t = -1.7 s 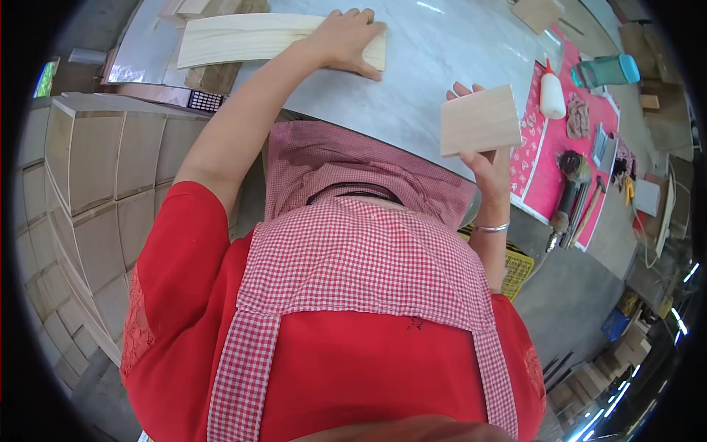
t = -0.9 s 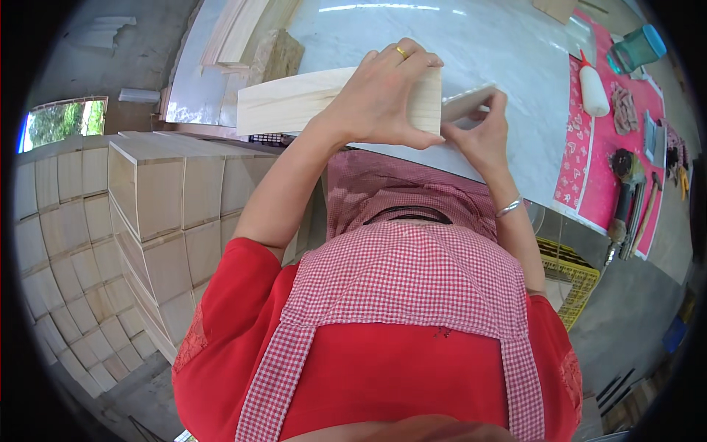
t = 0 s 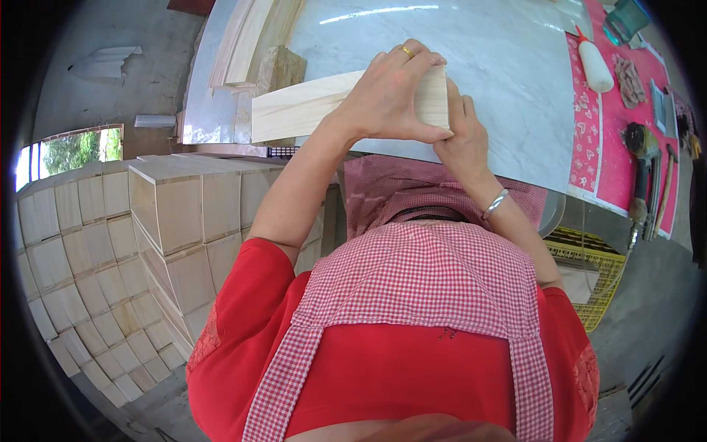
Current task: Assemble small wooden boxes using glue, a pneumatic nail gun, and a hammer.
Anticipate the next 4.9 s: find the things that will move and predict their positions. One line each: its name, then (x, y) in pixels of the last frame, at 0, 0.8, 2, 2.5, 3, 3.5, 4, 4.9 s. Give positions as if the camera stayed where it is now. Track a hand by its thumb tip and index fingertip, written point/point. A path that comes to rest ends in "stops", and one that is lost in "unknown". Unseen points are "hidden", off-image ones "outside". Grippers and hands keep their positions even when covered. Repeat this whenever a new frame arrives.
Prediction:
small wooden end panel: (447, 99) (446, 101) (443, 99) (446, 96) (444, 101) (456, 98) (444, 132) (441, 131)
pneumatic nail gun: (641, 162) (641, 162) (641, 162) (641, 162) (641, 162) (650, 150) (584, 119) (524, 94)
left hand: (437, 127)/(440, 65) (435, 130)/(438, 66) (430, 129)/(433, 64) (425, 128)/(428, 64) (434, 129)/(433, 66) (447, 125)/(443, 61) stops
right hand: (439, 122)/(450, 80) (438, 122)/(447, 82) (450, 142)/(447, 105) (439, 170)/(442, 123) (621, 156)/(646, 151) (642, 169)/(653, 164) (581, 151)/(587, 122) (533, 129)/(527, 89)

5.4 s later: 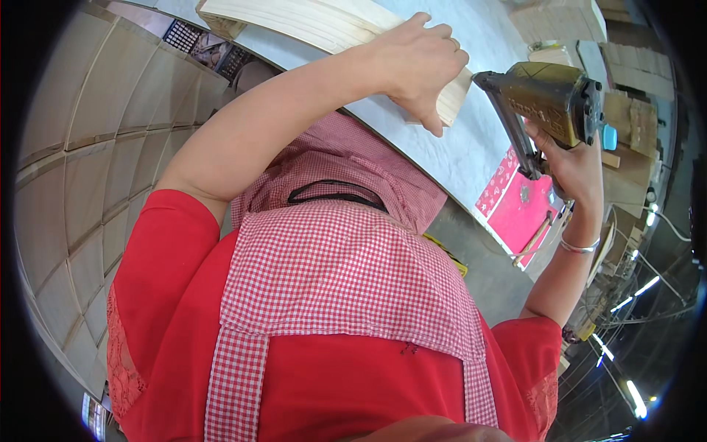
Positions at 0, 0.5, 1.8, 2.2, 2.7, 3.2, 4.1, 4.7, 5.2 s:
long wooden board with visible grain: (345, 29) (341, 28) (394, 70) (394, 70) (377, 62) (423, 65) (437, 72) stops
small wooden end panel: hidden hidden (550, 67) (552, 76) (482, 150) (465, 131) (463, 129) (485, 139) (488, 137)
pneumatic nail gun: (544, 113) (544, 110) (534, 213) stops
left hand: (430, 118)/(446, 63) (427, 123)/(444, 62) (326, 57)/(326, 57) (350, 104)/(349, 105) (432, 142)/(467, 107) (458, 148)/(500, 107) (464, 153)/(499, 114) stops
right hand: (526, 128)/(536, 108) (528, 122)/(535, 115) (536, 63)/(566, 94) (538, 64)/(560, 89) (472, 152)/(481, 151) (447, 135)/(487, 121) (443, 133)/(485, 119) (448, 165)/(498, 132) (440, 189)/(486, 155)

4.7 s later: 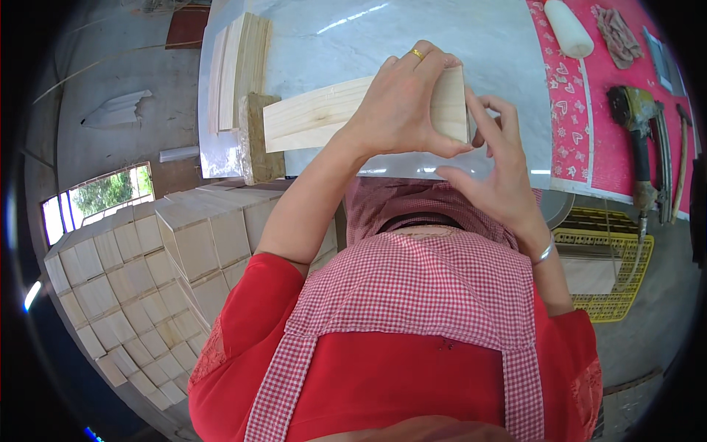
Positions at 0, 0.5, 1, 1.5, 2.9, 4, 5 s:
long wooden board with visible grain: (359, 112) (362, 112) (362, 113) (360, 112) (336, 123) (335, 118) (378, 134)
small wooden end panel: hidden hidden hidden hidden (243, 211) (243, 193) (285, 157)
small wooden end panel: (467, 107) (472, 118) (485, 119) (464, 139) (360, 197) (365, 178) (398, 135)
pneumatic nail gun: (638, 133) (638, 133) (638, 133) (638, 133) (548, 143) (482, 71) (637, 125)
left hand: (458, 143)/(454, 64) (461, 143)/(453, 66) (459, 142)/(451, 65) (462, 140)/(455, 63) (471, 127)/(459, 66) (482, 133)/(460, 63) (448, 153)/(447, 132)
right hand: (448, 168)/(466, 89) (450, 199)/(470, 128) (451, 199)/(470, 128) (470, 223)/(487, 148) (577, 174)/(583, 121) (559, 81)/(557, 40) (645, 138)/(659, 112)

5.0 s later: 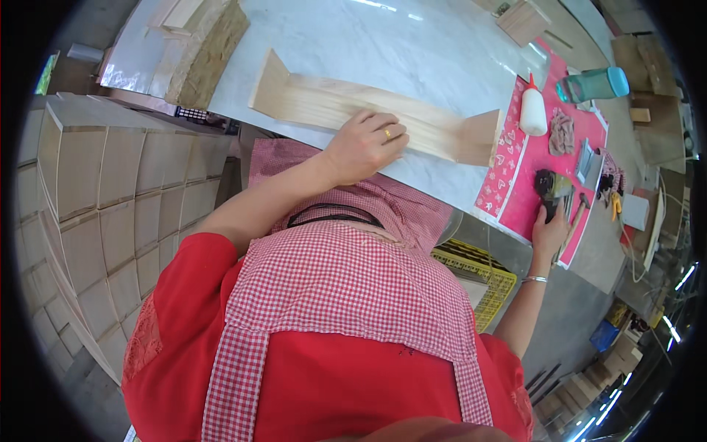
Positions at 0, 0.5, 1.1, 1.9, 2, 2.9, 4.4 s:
long wooden board with visible grain: (370, 113) (359, 138) (350, 109) stops
small wooden end panel: (271, 84) (246, 103) (246, 72) stops
small wooden end panel: (479, 138) (468, 167) (463, 137) stops
white glue bottle with red nozzle: (532, 110) (549, 122) (376, 97) (354, 61) (357, 52) (529, 202) (546, 127)
left hand: (396, 156)/(406, 138) (403, 163)/(415, 124) (408, 145)/(410, 105) (413, 146)/(416, 97) unknown
right hand: (546, 205)/(566, 194) (540, 115)/(554, 120) (395, 102)/(429, 71) (364, 75)/(400, 34) (367, 65)/(402, 28) (542, 216)/(566, 193) (540, 128)/(555, 138)

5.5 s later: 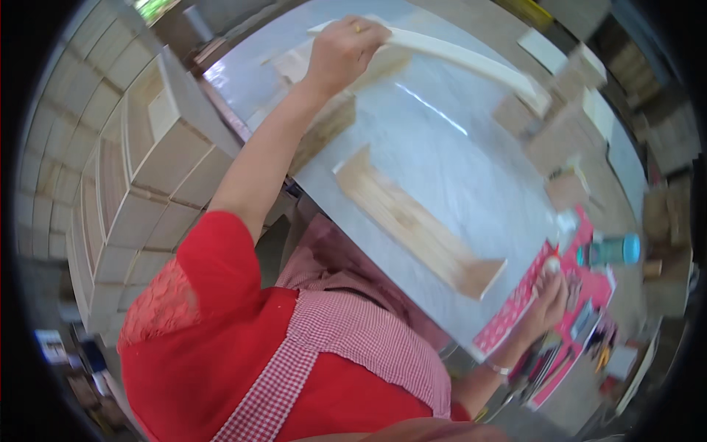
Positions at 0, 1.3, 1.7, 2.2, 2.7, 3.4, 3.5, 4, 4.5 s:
long pale wooden board: (447, 52) (401, 194) stops
left hand: (377, 41)/(386, 36) (451, 282)/(499, 243) (448, 274)/(495, 236) (449, 278)/(491, 233) (446, 280)/(487, 236) (444, 277)/(485, 235) (445, 278)/(487, 236) (446, 274)/(488, 234) (445, 272)/(485, 232)
right hand: (556, 280)/(555, 269) (478, 303)/(519, 276) (440, 278)/(483, 242) (441, 277)/(482, 243) (441, 280)/(482, 244) (442, 277)/(492, 244) (439, 278)/(496, 247) (419, 302)/(466, 277) (429, 294)/(492, 263)

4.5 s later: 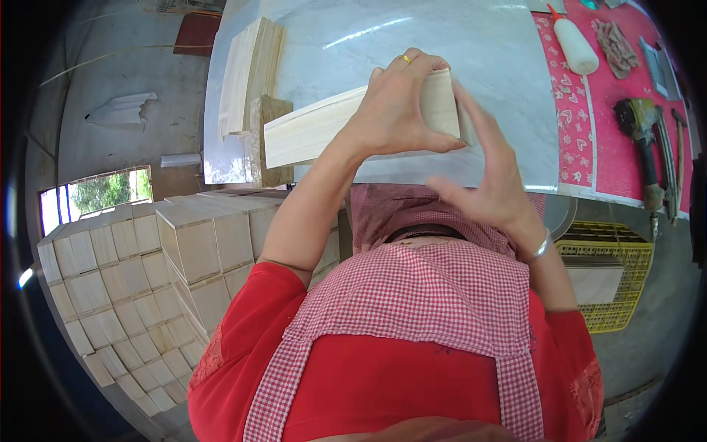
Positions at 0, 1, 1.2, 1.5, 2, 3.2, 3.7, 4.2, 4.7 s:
long wooden board with visible grain: hidden (397, 146) (400, 142) (420, 136) (364, 143) (365, 145) (363, 152) (481, 137) (433, 176)
small wooden end panel: hidden hidden (292, 160) (299, 156) (300, 157) (300, 159) (292, 164) (388, 129) (390, 151)
small wooden end panel: (462, 108) (462, 127) (462, 130) (462, 135) (462, 137) (462, 135) (454, 135) (553, 112) (554, 145)
pneumatic nail gun: (643, 139) (647, 127) (650, 117) (555, 134) (530, 125) (505, 42) (540, 51) (634, 126) (576, 73)
long pale wooden board: (356, 122) (360, 116) (358, 110) (362, 101) (362, 104) (363, 105) (353, 116) (459, 79) (423, 132)
left hand: (449, 139)/(442, 68) (464, 134)/(450, 61) (469, 130)/(452, 55) (473, 127)/(461, 55) (478, 126)/(461, 67) (475, 132)/(448, 66) (454, 198)/(439, 139) (477, 147)/(459, 109) (352, 119)/(372, 112)
right hand: (437, 177)/(462, 87) (647, 139)/(656, 127) (645, 142)/(653, 136) (581, 151)/(587, 110) (560, 148)/(564, 103) (535, 66)/(534, 29) (564, 80)/(563, 44) (641, 149)/(654, 137) (607, 126)/(612, 68)

